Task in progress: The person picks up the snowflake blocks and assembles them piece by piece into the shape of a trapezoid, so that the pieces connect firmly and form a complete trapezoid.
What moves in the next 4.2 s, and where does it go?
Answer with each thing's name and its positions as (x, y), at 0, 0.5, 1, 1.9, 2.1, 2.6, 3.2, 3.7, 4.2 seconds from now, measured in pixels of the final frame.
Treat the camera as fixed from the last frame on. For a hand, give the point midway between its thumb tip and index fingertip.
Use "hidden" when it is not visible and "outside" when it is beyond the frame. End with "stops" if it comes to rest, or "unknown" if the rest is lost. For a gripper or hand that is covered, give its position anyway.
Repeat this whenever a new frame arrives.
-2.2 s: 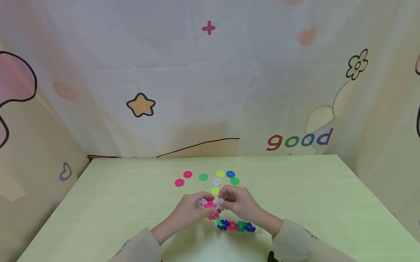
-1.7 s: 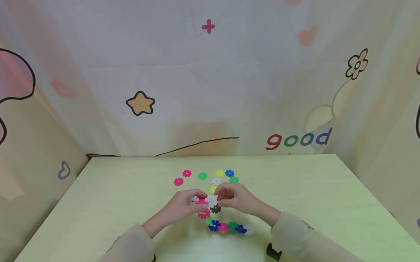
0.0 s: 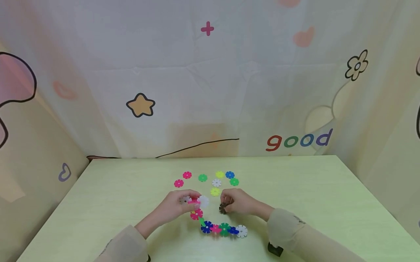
multicolored chain of snowflake blocks: (203, 221) (205, 222) (210, 222) (211, 219) (212, 218) (213, 218) stops
brown snowflake block: (223, 208) (232, 199) (226, 202) stops
left hand: (204, 197) (208, 195) (213, 195) (214, 195) (214, 195) (215, 196) (216, 198) stops
right hand: (225, 201) (233, 194) (227, 196) stops

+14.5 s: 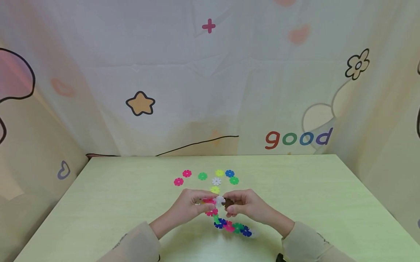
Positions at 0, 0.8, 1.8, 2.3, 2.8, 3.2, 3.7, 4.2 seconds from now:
multicolored chain of snowflake blocks: (217, 218) (221, 224) (207, 224) (207, 225) (208, 224) stops
brown snowflake block: (228, 203) (227, 204) (216, 204) stops
green snowflake block: (234, 180) (234, 180) (234, 181) (235, 183) (233, 194) (231, 198) (229, 200) (229, 203)
right hand: (224, 199) (225, 199) (235, 176) (235, 180) (233, 189) (232, 191) (231, 193) (231, 196)

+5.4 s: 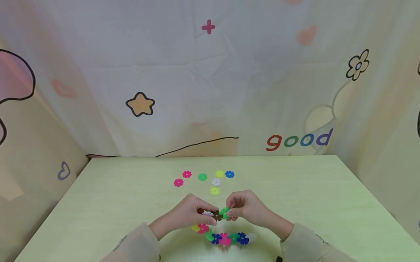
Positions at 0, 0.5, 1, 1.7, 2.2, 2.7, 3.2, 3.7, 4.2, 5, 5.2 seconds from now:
multicolored chain of snowflake blocks: (209, 234) (213, 229) (212, 229) (204, 229) (198, 228) (198, 227) (198, 227) (197, 225) (199, 223) (205, 220) (205, 221)
brown snowflake block: (217, 215) (217, 208) (216, 209) (208, 209) (203, 207) (203, 207) (202, 206) (202, 204) (204, 204) (207, 209) (208, 210)
green snowflake block: (225, 213) (225, 206) (224, 208) (216, 208) (211, 206) (210, 206) (209, 205) (209, 203) (211, 202) (216, 206) (217, 207)
yellow snowflake block: (215, 191) (215, 191) (215, 191) (215, 191) (215, 191) (217, 192) (230, 197) (238, 197) (229, 199) (227, 204) (227, 206)
left hand: (220, 211) (222, 205) (222, 205) (214, 204) (208, 203) (208, 203) (207, 202) (207, 200) (209, 200) (213, 204) (214, 205)
right hand: (228, 206) (227, 199) (226, 200) (229, 186) (216, 185) (218, 189) (231, 193) (238, 192) (229, 193) (227, 195) (226, 197)

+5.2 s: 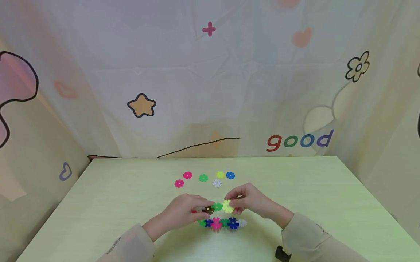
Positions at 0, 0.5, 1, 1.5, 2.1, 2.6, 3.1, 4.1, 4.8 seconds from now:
multicolored chain of snowflake blocks: (205, 221) (206, 222) (206, 224) (209, 221) (202, 220) (193, 217) stops
brown snowflake block: (209, 210) (210, 213) (212, 215) (209, 213) (204, 212) (193, 208) stops
green snowflake block: (217, 207) (219, 210) (220, 212) (218, 211) (213, 209) (202, 206) stops
yellow snowflake block: (228, 207) (227, 210) (227, 212) (226, 212) (220, 209) (209, 205) stops
white snowflake block: (217, 183) (217, 183) (217, 183) (217, 183) (217, 183) (217, 183) (215, 183) (231, 192) (235, 200)
left hand: (215, 206) (216, 208) (217, 211) (220, 207) (214, 207) (204, 204) stops
right hand: (227, 198) (227, 201) (227, 202) (226, 201) (228, 191) (221, 176) (216, 179) (231, 187) (234, 193)

